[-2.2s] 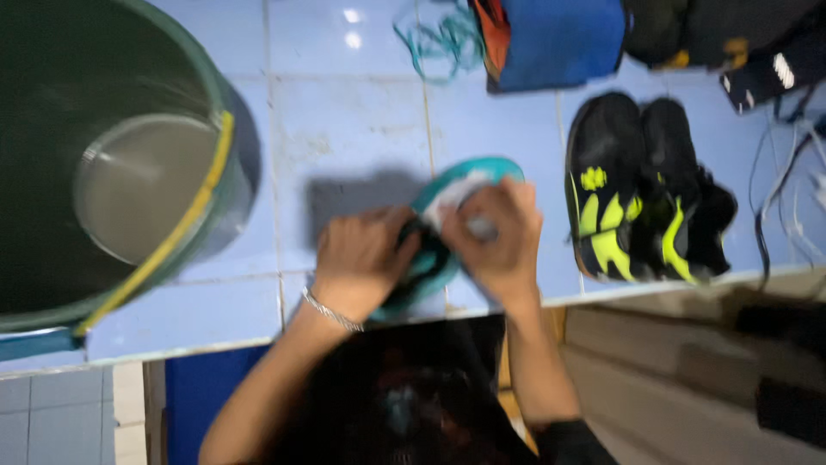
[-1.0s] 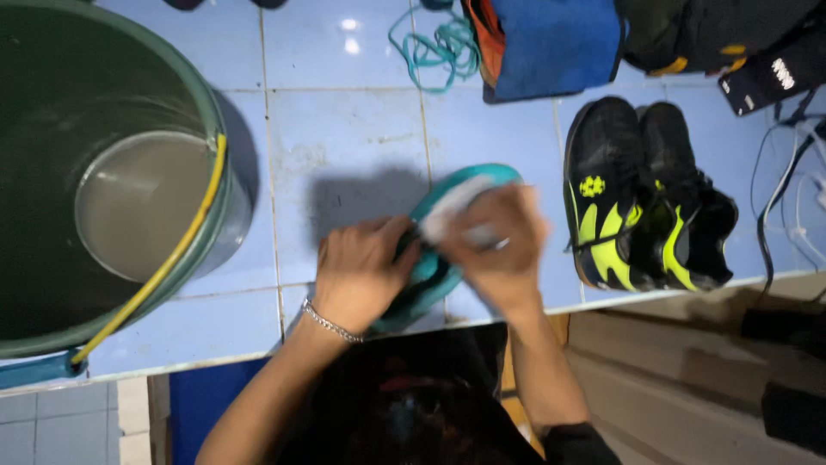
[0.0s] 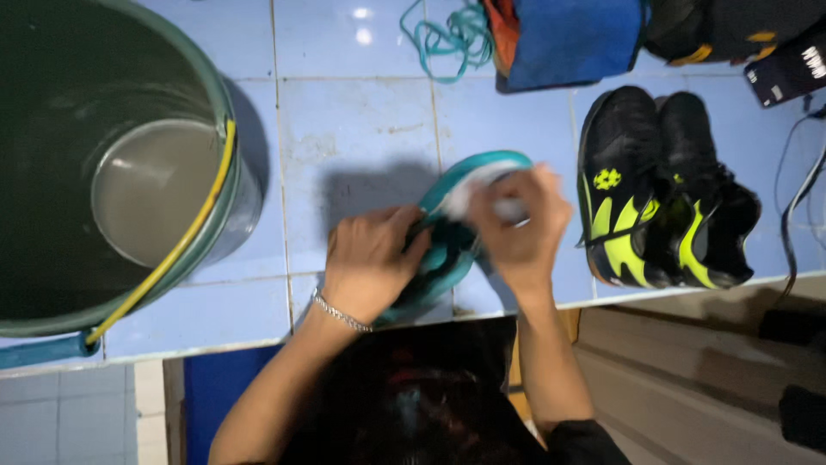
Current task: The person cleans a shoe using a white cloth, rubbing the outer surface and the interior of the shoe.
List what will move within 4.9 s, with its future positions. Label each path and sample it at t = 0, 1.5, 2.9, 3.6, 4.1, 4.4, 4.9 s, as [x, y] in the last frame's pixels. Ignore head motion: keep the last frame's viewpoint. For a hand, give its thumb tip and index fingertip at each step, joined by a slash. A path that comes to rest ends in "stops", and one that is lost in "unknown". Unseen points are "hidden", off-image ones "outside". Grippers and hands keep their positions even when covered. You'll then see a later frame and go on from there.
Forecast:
white cleaning cloth: [483, 198] [499, 177] [463, 203] [466, 201] [462, 207] stops
right hand: [476, 182]/[494, 202] [498, 157]/[515, 188] [441, 204]/[462, 209] [441, 207]/[473, 224] [433, 215]/[465, 224] [437, 199]/[463, 206] [433, 205]/[465, 219]

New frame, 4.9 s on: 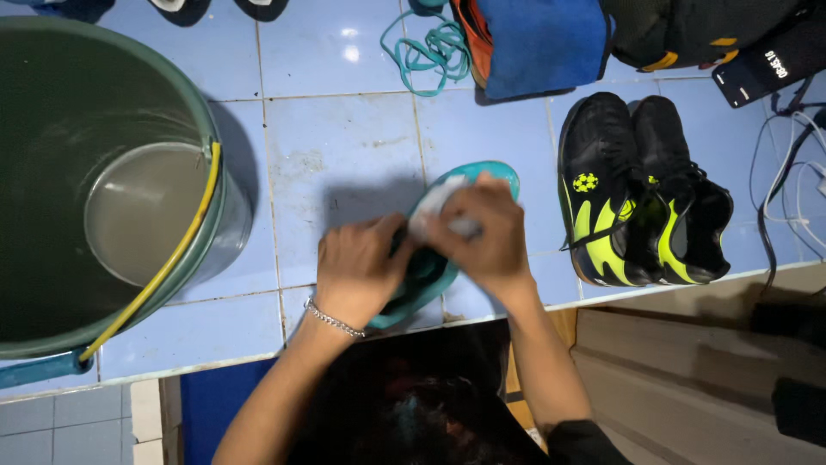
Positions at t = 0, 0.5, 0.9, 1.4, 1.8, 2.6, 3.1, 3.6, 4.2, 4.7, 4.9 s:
white cleaning cloth: [441, 212] [447, 212] [485, 185] [478, 185] [450, 205] [468, 192] [455, 210] [453, 207] [473, 192] [481, 187] [483, 184]
left hand: [415, 240]/[404, 236] [417, 238]/[406, 237] [420, 242]/[409, 236] [419, 239]/[411, 232] [414, 231]/[408, 230] [417, 230]/[409, 221] [415, 237]/[405, 229] [418, 236]/[410, 231] stops
right hand: [416, 214]/[447, 226] [427, 211]/[456, 220] [477, 169]/[497, 191] [470, 169]/[491, 192] [435, 202]/[452, 214] [462, 169]/[470, 189] [444, 199]/[464, 215] [434, 204]/[454, 209] [466, 168]/[486, 193] [473, 162]/[492, 190] [469, 173]/[485, 195]

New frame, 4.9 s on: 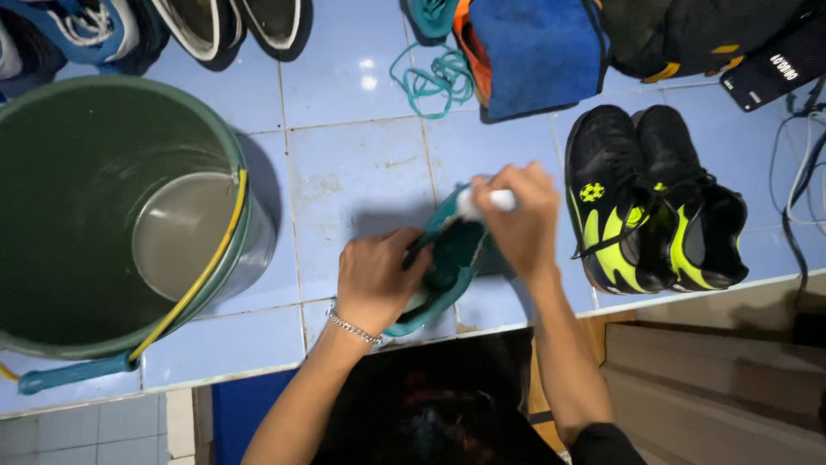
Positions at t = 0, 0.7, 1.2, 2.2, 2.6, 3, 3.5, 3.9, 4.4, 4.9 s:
white cleaning cloth: [485, 201] [455, 226] [460, 222] [459, 227] [482, 211] [456, 225] [457, 229] [487, 199] [489, 197] [477, 248]
right hand: [472, 193]/[488, 212] [437, 222]/[461, 236] [438, 226]/[467, 235] [435, 225]/[460, 238] [465, 196]/[483, 220] [436, 219]/[460, 234] [439, 219]/[465, 234] [474, 175]/[499, 205] [476, 173]/[492, 193] [458, 250]/[476, 246]

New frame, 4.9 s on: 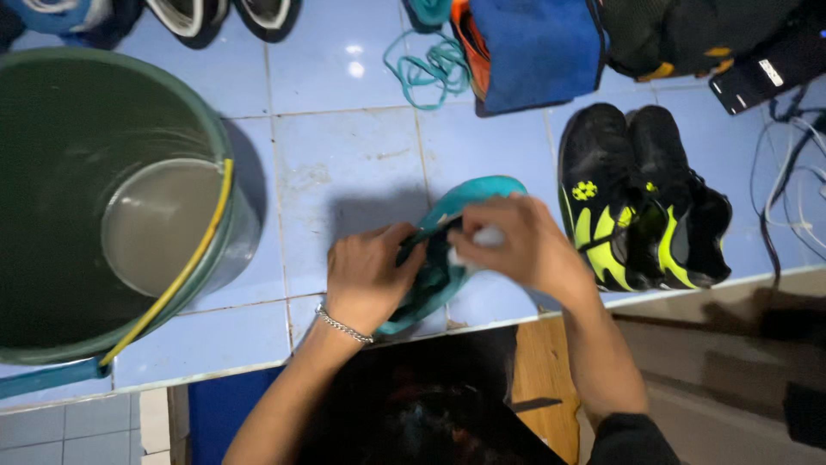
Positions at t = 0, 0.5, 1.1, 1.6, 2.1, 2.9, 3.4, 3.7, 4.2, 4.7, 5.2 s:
white cleaning cloth: [474, 243] [473, 243] [481, 197] [479, 199] [474, 199] [476, 198] [478, 199] [479, 199] [485, 199] [488, 200] [493, 196]
right hand: [454, 244]/[473, 241] [453, 245]/[471, 244] [477, 169]/[495, 197] [470, 174]/[482, 195] [467, 171]/[476, 195] [467, 173]/[489, 197] [472, 170]/[488, 198] [466, 177]/[488, 199] [472, 176]/[498, 204] [477, 173]/[501, 206] [484, 171]/[507, 200]

